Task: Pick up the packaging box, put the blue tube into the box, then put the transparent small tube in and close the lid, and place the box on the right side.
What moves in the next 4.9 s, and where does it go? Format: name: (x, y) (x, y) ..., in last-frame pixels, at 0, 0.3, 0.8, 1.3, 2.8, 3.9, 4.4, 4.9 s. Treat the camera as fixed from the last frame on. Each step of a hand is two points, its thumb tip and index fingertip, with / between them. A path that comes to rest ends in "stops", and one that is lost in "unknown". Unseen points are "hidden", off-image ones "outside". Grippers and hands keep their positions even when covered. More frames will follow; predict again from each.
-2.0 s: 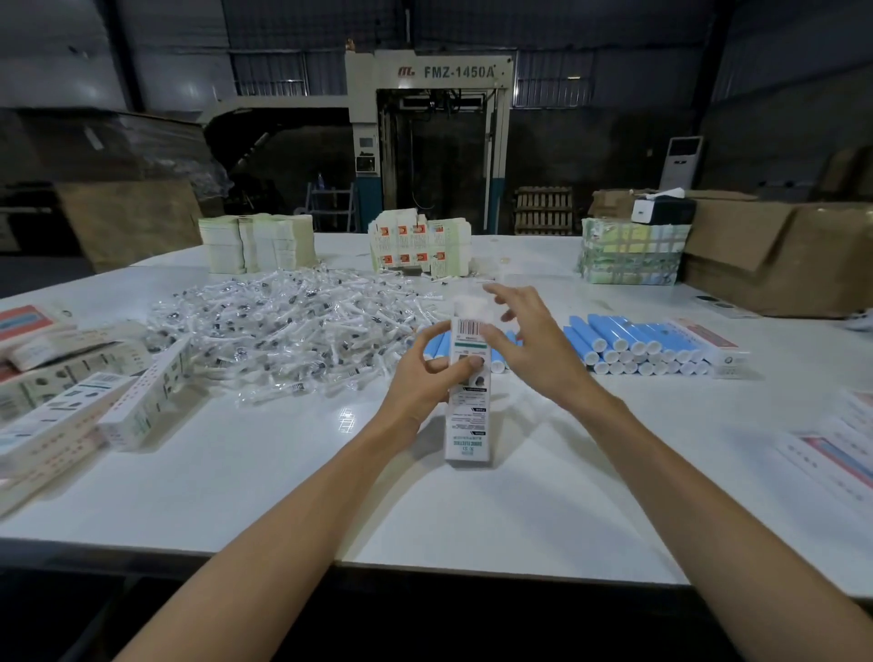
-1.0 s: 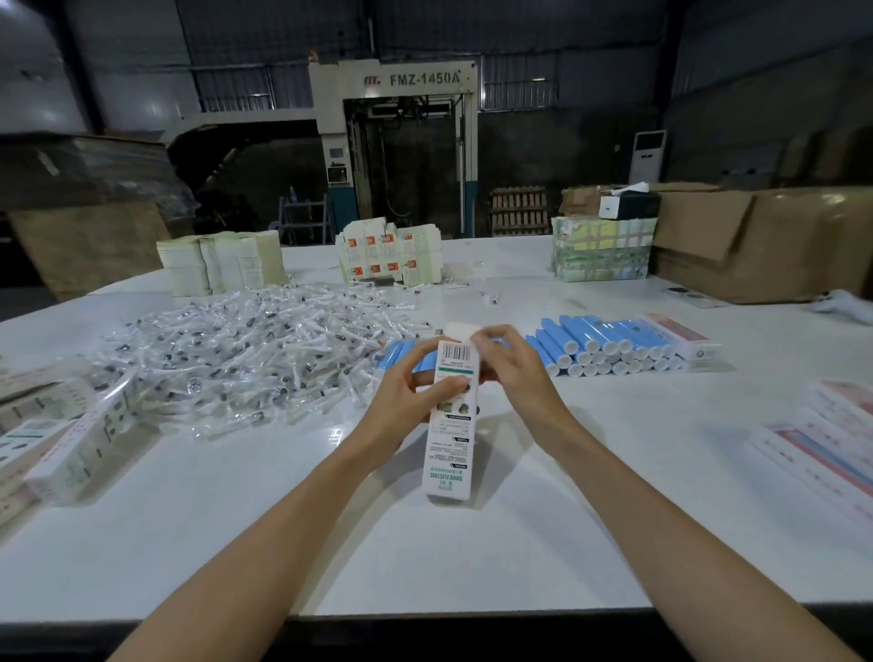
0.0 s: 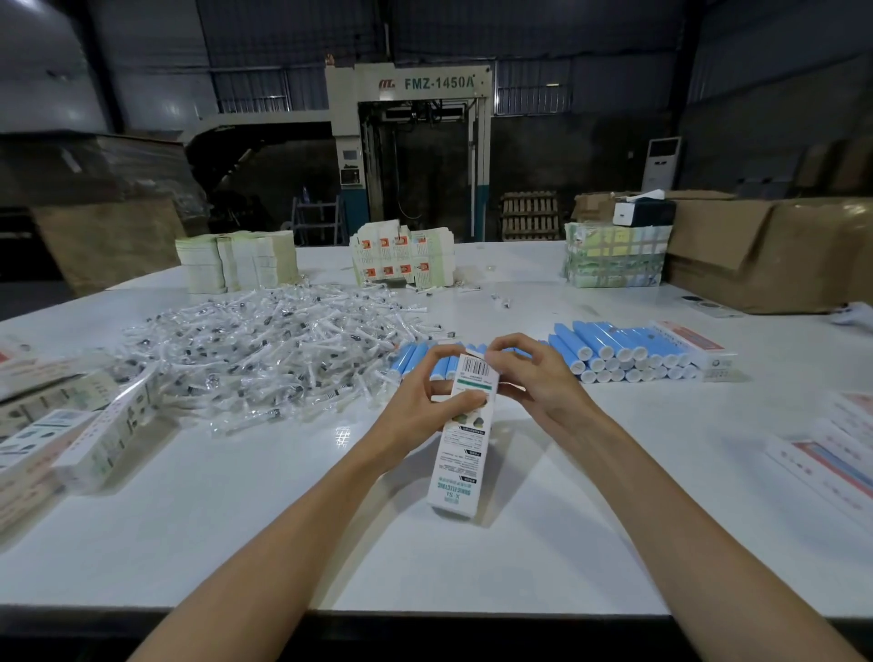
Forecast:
white printed packaging box: (464, 434) (464, 435) (470, 437) (465, 422) outside outside hidden hidden
white printed packaging box: (109, 430) (109, 430) (109, 430) (109, 430) (109, 430) (109, 430) (109, 430) (82, 388)
left hand: (483, 391)/(467, 353) (482, 396)/(463, 353) (492, 400)/(472, 340) (474, 366)/(463, 338) (471, 413)/(485, 387) (468, 408)/(480, 405) (383, 413)/(390, 408) (153, 378)/(102, 406)
right hand: (486, 354)/(488, 356) (486, 355)/(486, 356) (487, 358)/(490, 358) (481, 354)/(478, 348) (864, 316)/outside (696, 314)/(700, 333) (438, 383)/(447, 407) (439, 387)/(446, 410)

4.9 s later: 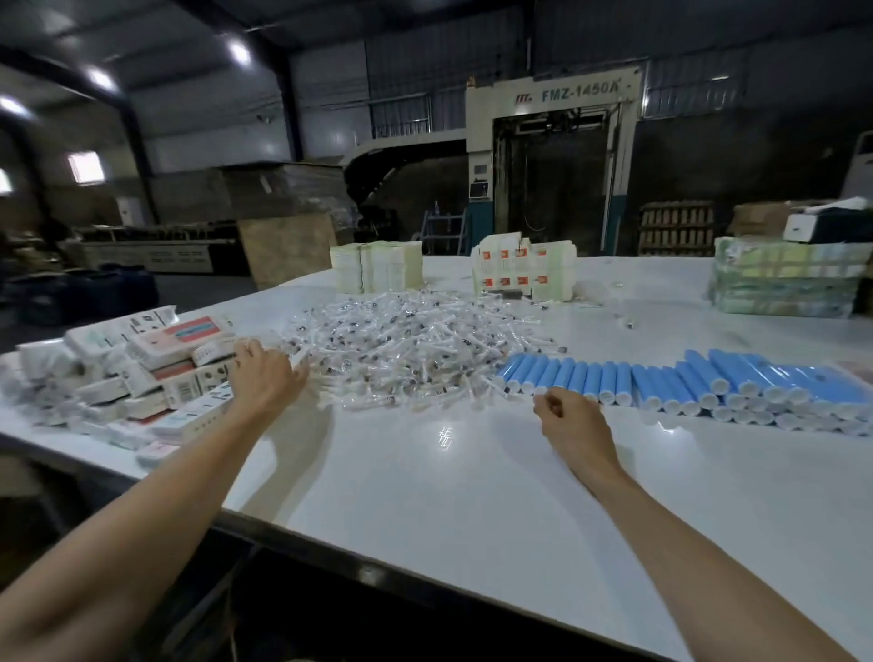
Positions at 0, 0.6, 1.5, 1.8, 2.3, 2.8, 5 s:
white printed packaging box: (262, 358) (403, 351) (507, 384) (478, 381) (497, 383) (518, 413) (547, 443)
blue tube with white cap: hidden hidden hidden (618, 375) (630, 411) (623, 319) hidden
left hand: (306, 357)/(271, 374) (393, 389)/(383, 358) (512, 357)/(524, 362) (474, 357)/(493, 358) (506, 364)/(511, 361) (535, 395)/(531, 362) (522, 422)/(525, 402)
right hand: (541, 398)/(545, 422) (510, 384)/(510, 405) (622, 374)/(618, 368) (623, 391)/(618, 393) (655, 430)/(653, 426) (602, 338)/(661, 261) (438, 341)/(435, 340)

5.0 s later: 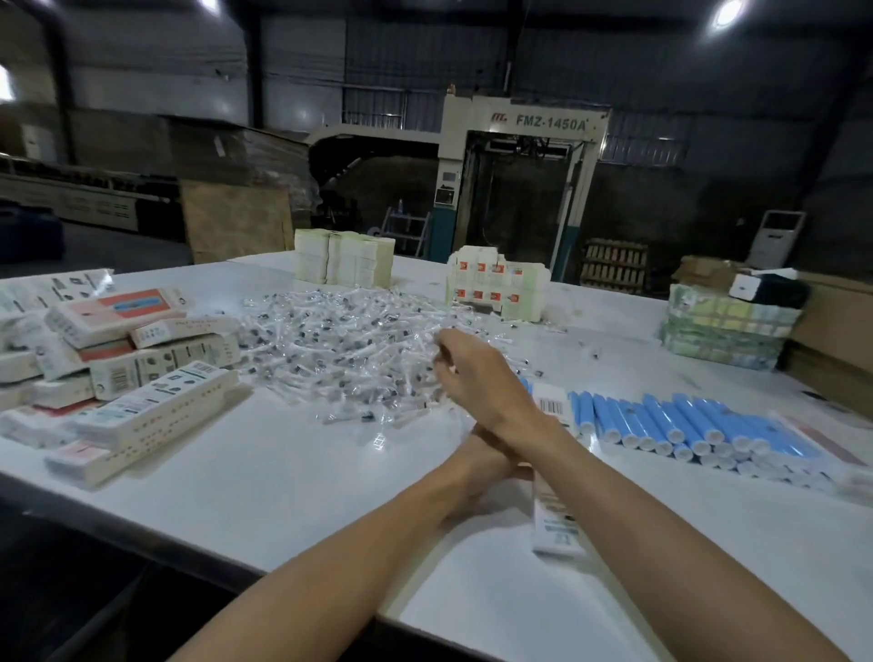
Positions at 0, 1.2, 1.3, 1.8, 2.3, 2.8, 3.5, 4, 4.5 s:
white printed packaging box: (554, 480) (570, 460) (570, 459) (571, 469) (572, 493) (571, 480) (577, 485) (570, 481) (560, 458)
small transparent wrapped tube: (439, 349) (567, 359) hidden hidden hidden hidden hidden hidden hidden
left hand: (515, 451)/(518, 428) (571, 431)/(538, 365) (568, 431)/(537, 366) (566, 435)/(554, 381) (580, 454)/(573, 399) (571, 443)/(566, 390) (582, 455)/(560, 377) (572, 442)/(560, 386) (560, 426)/(539, 378)
right hand: (442, 357)/(439, 354) (580, 363)/(574, 354) (598, 373)/(602, 357) (582, 401)/(572, 396) (598, 398)/(594, 392) (613, 378)/(589, 393) (589, 393)/(583, 396) (585, 406)/(576, 396) (586, 402)/(568, 396)

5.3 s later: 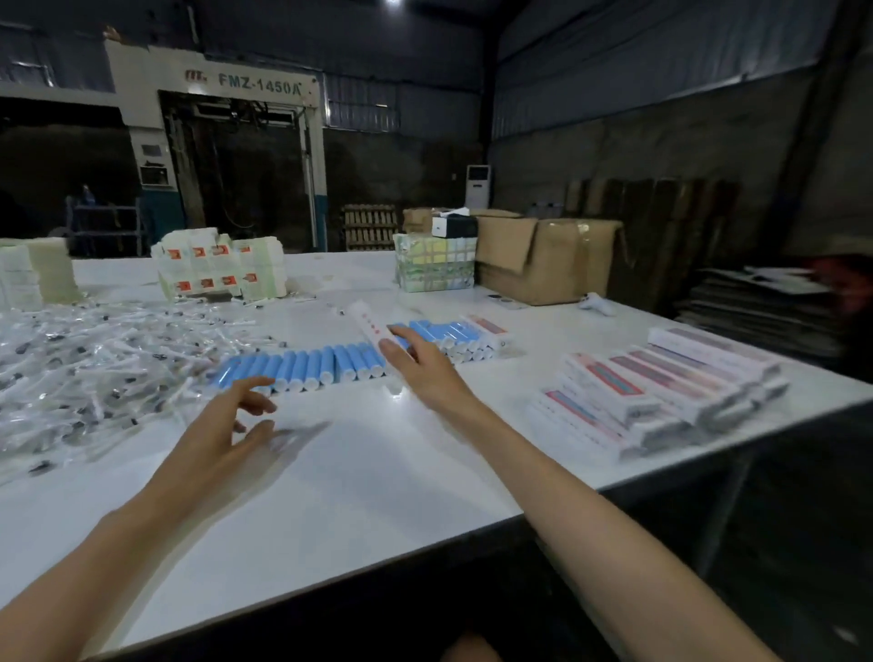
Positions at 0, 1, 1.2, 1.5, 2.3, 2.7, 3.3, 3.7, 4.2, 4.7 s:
white printed packaging box: (386, 341) (691, 358) (681, 356) (681, 356) hidden hidden hidden hidden hidden hidden
white printed packaging box: hidden hidden hidden hidden outside outside (144, 394) (168, 421) (153, 410) (164, 420)
blue tube with white cap: hidden hidden hidden hidden hidden hidden hidden hidden (318, 363) (335, 393)
left hand: (271, 426)/(275, 388) (258, 427)/(277, 419) (258, 432)/(280, 424) (244, 423)/(262, 417) outside outside (173, 429)/(127, 379) (193, 386)/(198, 380) (180, 377)/(183, 375) (206, 387)/(212, 383)
right hand: (383, 341)/(382, 331) (649, 342)/(659, 323) (544, 311)/(544, 304) (338, 330)/(345, 342) (231, 403)/(248, 423) (231, 406)/(247, 427) (187, 384)/(196, 379) (274, 357)/(275, 347) (326, 385)/(325, 400) (354, 406)/(351, 391)

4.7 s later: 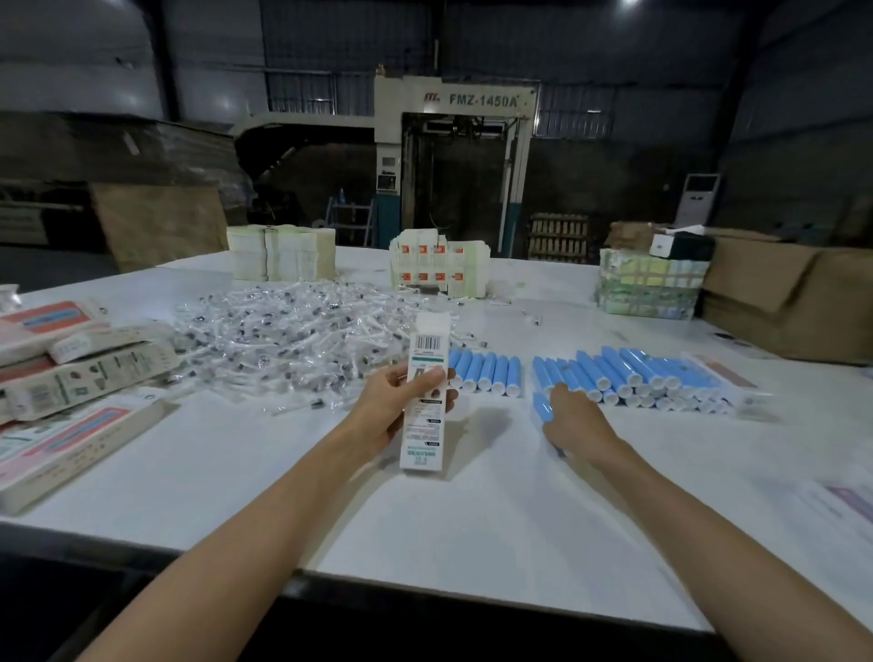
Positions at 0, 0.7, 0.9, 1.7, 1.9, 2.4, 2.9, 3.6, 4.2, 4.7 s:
white printed packaging box: (426, 399) (428, 403) (430, 407) (335, 373) (341, 373) (426, 389) (446, 400) (448, 399) (507, 400) (490, 416)
blue tube with white cap: (543, 408) (474, 283) (475, 291) hidden hidden hidden hidden hidden hidden hidden
small transparent wrapped tube: hidden hidden hidden (409, 395) (397, 399) (493, 324) (462, 305) hidden hidden hidden
left hand: (445, 375)/(445, 371) (447, 376)/(445, 368) (454, 377)/(450, 369) (340, 341)/(345, 346) (346, 341)/(357, 347) (428, 374)/(423, 357) (455, 383)/(444, 358) (457, 381)/(430, 326) (512, 376)/(496, 332) (499, 384)/(495, 341)
right hand: (560, 427)/(560, 410) (458, 286)/(504, 221) (465, 297)/(482, 232) (434, 400)/(416, 380) (408, 411)/(400, 410) (505, 313)/(514, 298) (461, 285)/(467, 282) (461, 370)/(470, 334) (517, 355)/(513, 332) (523, 341)/(518, 343)

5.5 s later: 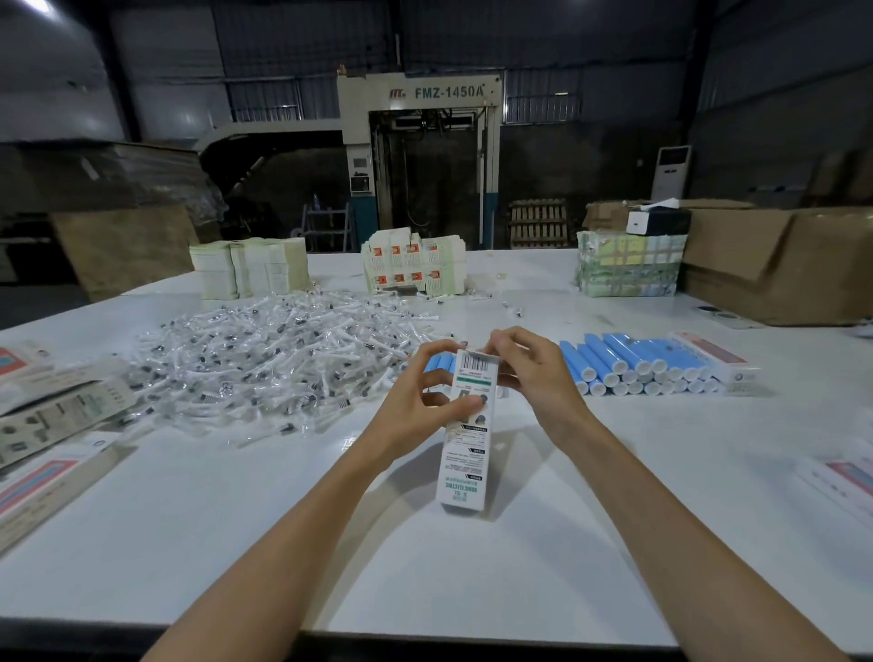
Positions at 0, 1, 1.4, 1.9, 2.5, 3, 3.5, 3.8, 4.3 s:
white printed packaging box: (468, 430) (481, 432) (474, 430) (475, 431) (477, 434) (465, 394) (602, 373) outside outside
left hand: (479, 393)/(458, 347) (492, 402)/(463, 342) (486, 396)/(467, 336) (484, 395)/(467, 346) (483, 397)/(464, 355) (456, 366)/(425, 336) (486, 416)/(483, 372) (478, 421)/(492, 399) (472, 425)/(495, 424)
right hand: (495, 333)/(488, 355) (486, 345)/(483, 350) (487, 351)/(484, 355) (487, 351)/(483, 360) (478, 362)/(475, 359) (478, 359)/(448, 369) (601, 347)/(594, 354) outside outside

